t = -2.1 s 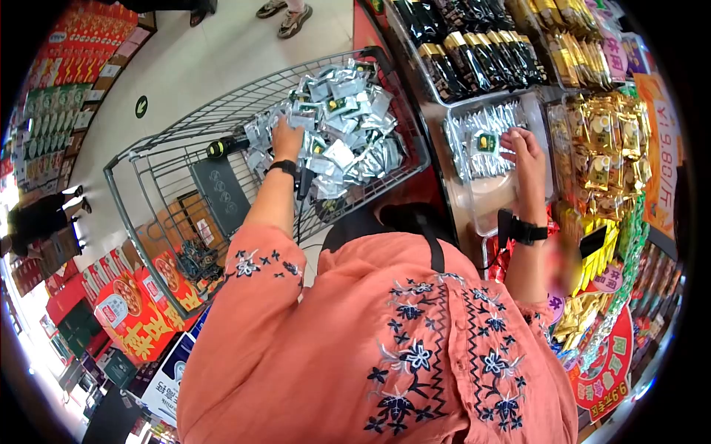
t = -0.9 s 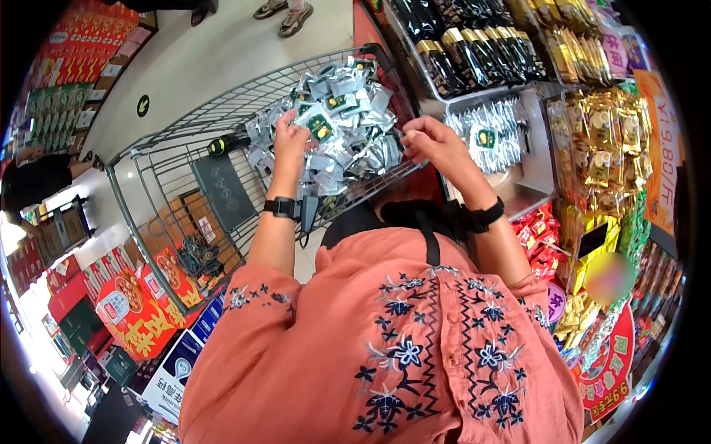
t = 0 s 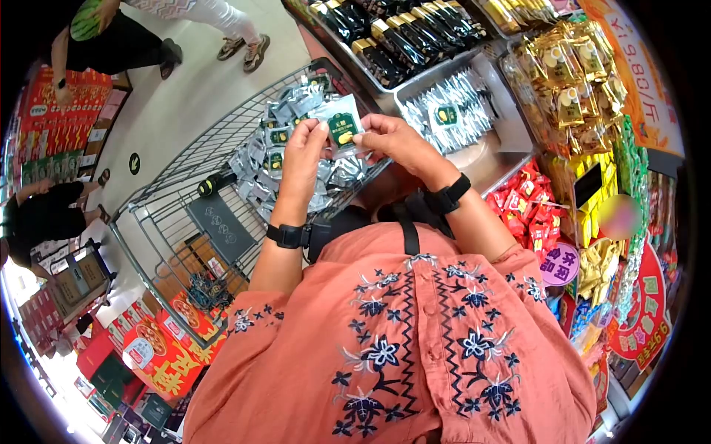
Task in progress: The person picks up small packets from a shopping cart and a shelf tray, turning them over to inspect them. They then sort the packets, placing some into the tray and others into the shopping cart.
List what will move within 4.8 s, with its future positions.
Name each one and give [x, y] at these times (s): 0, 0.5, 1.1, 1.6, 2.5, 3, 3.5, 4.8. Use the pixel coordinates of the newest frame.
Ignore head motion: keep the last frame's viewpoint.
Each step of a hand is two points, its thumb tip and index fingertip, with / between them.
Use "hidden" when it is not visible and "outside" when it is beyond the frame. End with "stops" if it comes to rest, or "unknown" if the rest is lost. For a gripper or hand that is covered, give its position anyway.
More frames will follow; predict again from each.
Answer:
grey wire shopping cart: [253, 189] [253, 189] [253, 189] [253, 189] [253, 189] [253, 189] [253, 189] [247, 207]
silver packet with green label: [341, 127] [373, 124] [438, 102] [450, 112] stops
silver packet with green label: hidden hidden hidden hidden [275, 158] [277, 160] [267, 165] [357, 186]
left hand: [323, 124]/[329, 122] [355, 136]/[355, 143] [344, 126]/[350, 132] [335, 134]/[341, 141] [282, 162]/[278, 165] [281, 165]/[268, 169] [284, 172]/[283, 171] [240, 306]/[234, 308]
right hand: [357, 137]/[355, 138] [385, 120]/[377, 118] [454, 104]/[449, 107] [465, 118]/[463, 120] [476, 99]/[468, 98] [380, 118]/[376, 123] [352, 132]/[351, 139] [351, 179]/[362, 171]

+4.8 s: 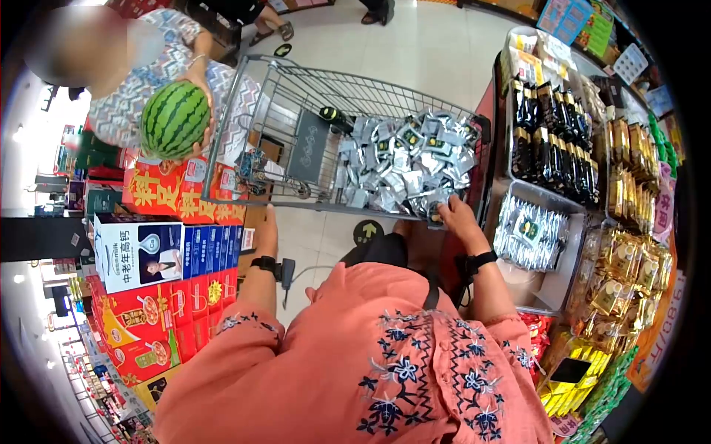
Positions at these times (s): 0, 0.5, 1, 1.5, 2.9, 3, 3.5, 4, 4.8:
grey wire shopping cart: [347, 153] [348, 149] [348, 143] [340, 132] [415, 150] [415, 150] [377, 125] [373, 91] [410, 114]
silver packet with green label: [437, 213] [433, 224] [429, 221] [435, 200] [542, 238] [538, 233] [533, 237] stops
left hand: [270, 201]/[261, 199] [305, 196]/[309, 198] [304, 186]/[308, 188] [320, 194]/[316, 207] [501, 190]/[495, 195] [492, 189]/[485, 193] [415, 221]/[418, 194] [420, 215]/[416, 206] [389, 233]/[389, 224]
right hand: [439, 204]/[448, 208] [435, 215]/[443, 217] [430, 213]/[440, 214] [445, 195]/[443, 200] [550, 252]/[548, 252] [547, 246]/[544, 246] [547, 253]/[548, 259] [467, 171]/[474, 160] [453, 208]/[462, 191]

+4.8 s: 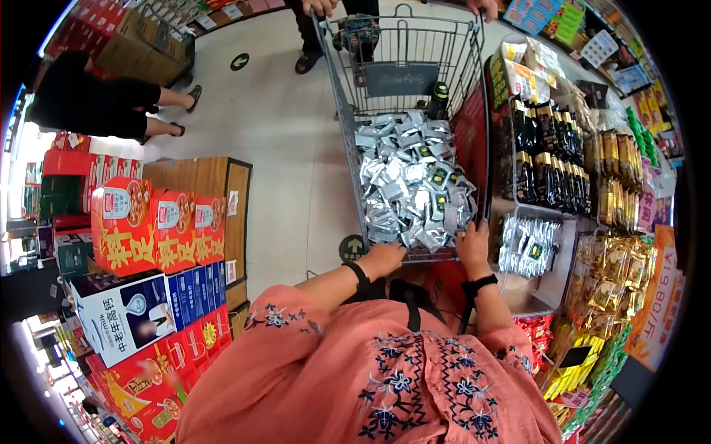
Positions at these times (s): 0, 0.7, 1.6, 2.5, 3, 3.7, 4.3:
silver packet with green label: hidden hidden hidden [439, 182] [463, 176] [551, 263] [545, 268]
left hand: [400, 265]/[399, 256] [379, 201]/[376, 194] [360, 239]/[350, 227] [445, 190]/[430, 180] [466, 177]/[461, 179] [550, 265]/[551, 260] [544, 266]/[540, 254]
right hand: [462, 234]/[470, 217] [429, 281]/[435, 272] [452, 273]/[450, 269] [533, 291]/[528, 285] [547, 280]/[543, 273] [556, 276]/[551, 267] [554, 275]/[548, 274]

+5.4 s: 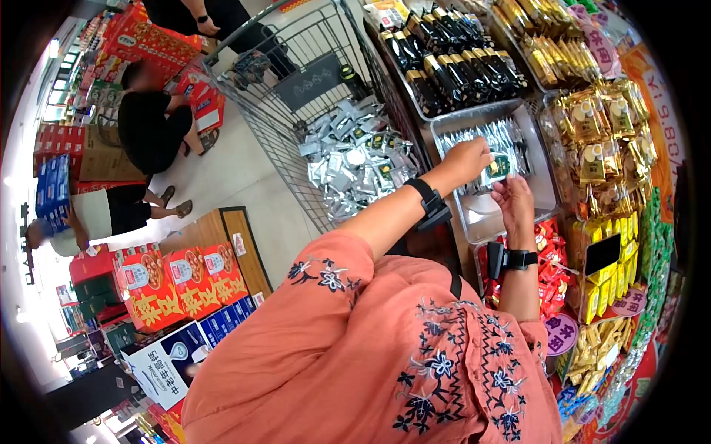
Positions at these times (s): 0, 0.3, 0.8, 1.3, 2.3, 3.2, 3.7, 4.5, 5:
silver packet with green label: [498, 166] [498, 167] [490, 168] [458, 169] [505, 182] [498, 170] [505, 173] [505, 177] [489, 154]
left hand: [491, 158]/[483, 155] [494, 161]/[485, 154] [488, 158]/[477, 161] [450, 166]/[441, 163] [507, 173]/[498, 169] [491, 161]/[486, 159] [497, 159]/[491, 159] [495, 166]/[492, 170] [488, 147]/[482, 142]
right hand: [510, 174]/[510, 174] [511, 176]/[509, 174] [507, 174]/[506, 173] [476, 168]/[473, 163] [522, 185]/[519, 185] [514, 176]/[512, 176] [520, 184]/[517, 178] [524, 183]/[522, 180] [507, 184]/[503, 183]

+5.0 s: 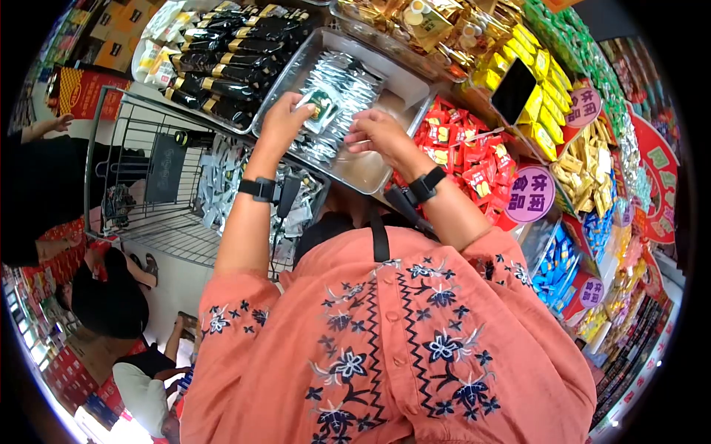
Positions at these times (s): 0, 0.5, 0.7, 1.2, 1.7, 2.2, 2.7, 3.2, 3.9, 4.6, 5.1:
silver packet with green label: [319, 109] [321, 112] [322, 111] [336, 113] [354, 103] [406, 94] [408, 94] [410, 90] [404, 100] [403, 104] [399, 103]
left hand: [310, 105]/[305, 104] [321, 112]/[308, 98] [321, 113]/[312, 106] [330, 113]/[313, 93] [349, 118]/[336, 81] [393, 104]/[409, 75] [394, 102]/[413, 76] [399, 103]/[410, 71] [388, 104]/[411, 87] [388, 108]/[411, 85] [383, 103]/[398, 82]
right hand: [355, 121]/[353, 121] [331, 110]/[328, 122] [331, 111]/[326, 120] [344, 116]/[338, 115] [358, 116]/[352, 112] [379, 124]/[370, 120] [369, 125]/[363, 123] [362, 124]/[361, 119] [366, 124]/[366, 121] [368, 122]/[367, 120] [375, 116]/[376, 112]

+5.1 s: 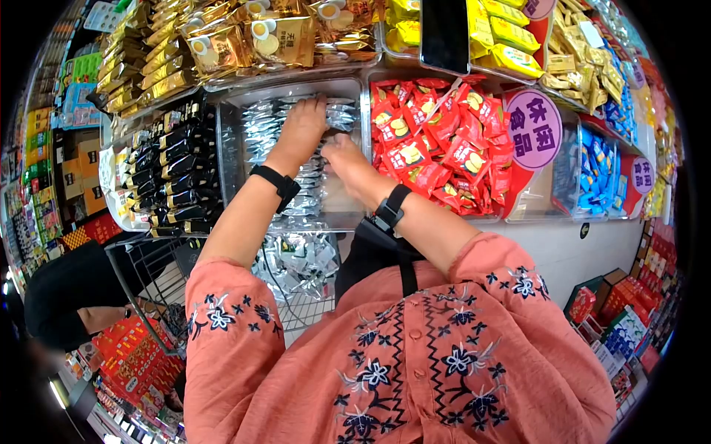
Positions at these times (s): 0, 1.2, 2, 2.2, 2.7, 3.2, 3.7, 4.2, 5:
silver packet with green label: [340, 115] [339, 112] [328, 130] stops
silver packet with green label: hidden hidden [275, 275] [275, 275] [265, 279] [238, 377] [250, 360] [255, 361] [259, 308]
left hand: [325, 126]/[323, 97] [324, 123]/[326, 110] [234, 263]/[234, 262] [288, 249]/[273, 249] [301, 251]/[291, 250] [270, 312]/[256, 313] [266, 307]/[264, 293] [266, 296]/[267, 288] [295, 237]/[282, 237]
right hand: [323, 148]/[325, 139] [329, 135]/[332, 126] [285, 220]/[279, 222] [287, 240]/[285, 241] [292, 251]/[293, 252] [250, 290]/[263, 294] [265, 274]/[263, 272] [278, 282]/[273, 277] [288, 245]/[282, 239]

